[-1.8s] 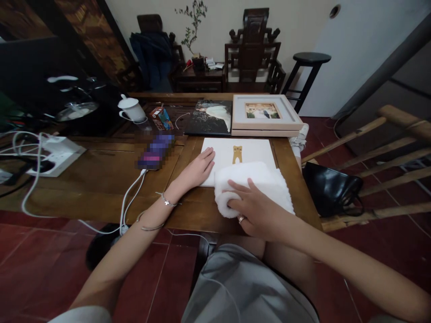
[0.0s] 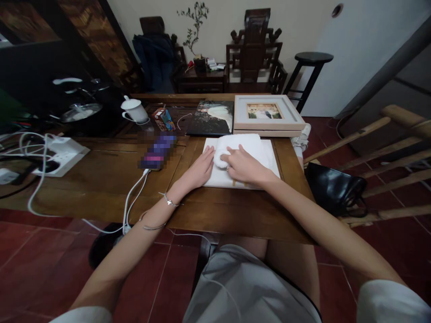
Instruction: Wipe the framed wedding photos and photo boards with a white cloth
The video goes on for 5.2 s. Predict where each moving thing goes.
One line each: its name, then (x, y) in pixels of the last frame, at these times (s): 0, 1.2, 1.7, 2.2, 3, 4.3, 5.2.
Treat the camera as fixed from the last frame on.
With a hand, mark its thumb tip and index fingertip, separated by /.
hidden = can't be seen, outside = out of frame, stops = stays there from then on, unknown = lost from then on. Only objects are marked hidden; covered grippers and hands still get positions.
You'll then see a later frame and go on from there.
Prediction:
white cloth: (241, 151) (231, 165) (248, 148) (260, 159) (284, 179) (280, 179) (274, 159)
left hand: (214, 163)/(219, 150) (203, 144)/(211, 138) (217, 162)/(223, 154) (217, 162)/(222, 156) stops
right hand: (231, 165)/(222, 164) (225, 185)/(218, 189) (233, 158)/(227, 158) unknown

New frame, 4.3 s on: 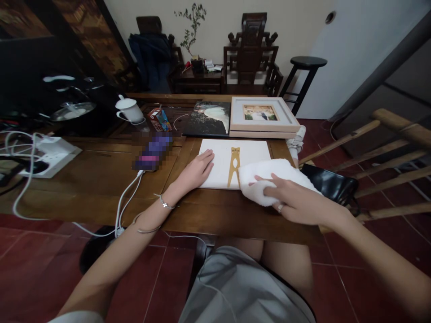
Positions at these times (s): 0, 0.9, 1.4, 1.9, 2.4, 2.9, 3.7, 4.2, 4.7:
white cloth: (275, 179) (269, 160) (268, 170) (251, 150) (250, 181) (245, 149) (245, 168) (237, 154) (241, 174)
right hand: (277, 203)/(268, 206) (266, 175)/(263, 179) (267, 183)/(266, 187) (237, 164)/(229, 164) (241, 207)/(231, 211) (231, 162)/(224, 163) (234, 184)/(226, 187) (227, 171)/(219, 170) (234, 191)/(227, 195)

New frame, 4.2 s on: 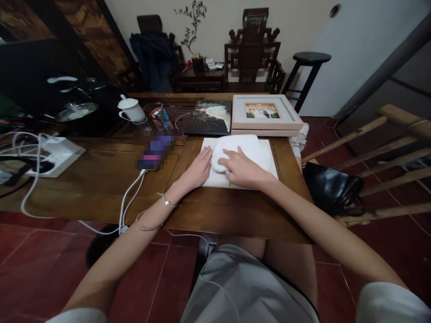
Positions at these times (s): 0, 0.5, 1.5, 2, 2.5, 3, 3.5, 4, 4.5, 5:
white cloth: (238, 153) (243, 173) (243, 162) (228, 142) (249, 149) (275, 158) (270, 163) (267, 142) (279, 179) (270, 162)
right hand: (229, 170)/(221, 169) (236, 190)/(229, 194) (235, 177)/(230, 181) (213, 142)/(209, 145) unknown

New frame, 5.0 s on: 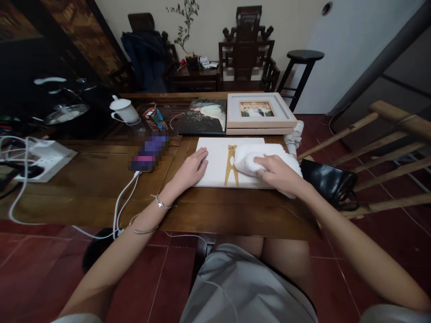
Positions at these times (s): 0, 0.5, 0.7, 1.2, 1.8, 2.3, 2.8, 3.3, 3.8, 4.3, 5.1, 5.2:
white cloth: (265, 160) (248, 147) (247, 164) (243, 161) (241, 168) (237, 164) (233, 151) (237, 176) (229, 148) (234, 176) (212, 139) (219, 138)
left hand: (207, 161)/(210, 153) (207, 161)/(211, 153) (207, 161)/(210, 153) (207, 161)/(211, 153) (207, 161)/(211, 153) (206, 161)/(212, 153) (206, 161)/(211, 152) (208, 163)/(210, 151) (201, 147)/(205, 140) (204, 150)/(208, 147) (207, 160)/(212, 152) (207, 160)/(212, 152)
right hand: (260, 171)/(259, 175) (239, 163)/(224, 156) (243, 182)/(221, 176) (240, 179)/(219, 174) (229, 189)/(217, 183) (227, 185)/(213, 179) (227, 170)/(214, 166) (231, 202)/(216, 200) (220, 166)/(208, 161) (230, 197)/(221, 203) (203, 137)/(200, 141) (210, 135)/(208, 139)

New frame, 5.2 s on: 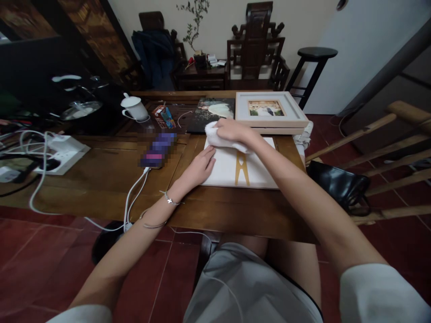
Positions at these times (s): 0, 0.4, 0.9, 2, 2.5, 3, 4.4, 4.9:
white cloth: (228, 137) (271, 141) (281, 175) (280, 173) (269, 153) (255, 158) (250, 178) (246, 147)
right hand: (219, 133)/(216, 138) (263, 138)/(255, 139) (287, 195)/(277, 200) (282, 191)/(271, 196) (269, 159)/(261, 162) (248, 179)/(231, 174) (242, 207)/(226, 206) (235, 161)/(224, 157)

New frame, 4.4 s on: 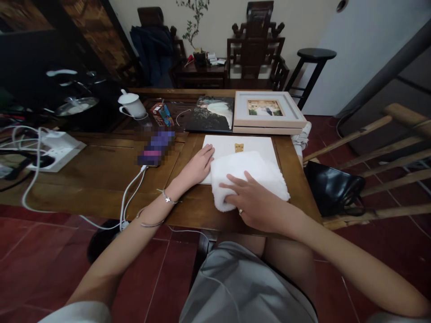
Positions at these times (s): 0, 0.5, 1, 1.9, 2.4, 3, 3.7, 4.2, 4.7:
white cloth: (248, 178) (244, 147) (232, 162) (226, 141) (255, 140) (283, 179) (270, 140) (276, 170) (267, 149)
left hand: (211, 159)/(217, 150) (213, 158)/(217, 150) (210, 146)/(214, 135) (216, 159)/(221, 156) (216, 160)/(221, 155) (215, 160)/(218, 151) (215, 160)/(215, 148) stops
right hand: (240, 206)/(224, 205) (234, 160)/(222, 156) (229, 183)/(218, 190) (217, 143)/(211, 148) (246, 137)/(240, 141) (288, 200)/(274, 204) (266, 149)/(259, 152) (281, 188)/(273, 195) (259, 161)/(247, 156)

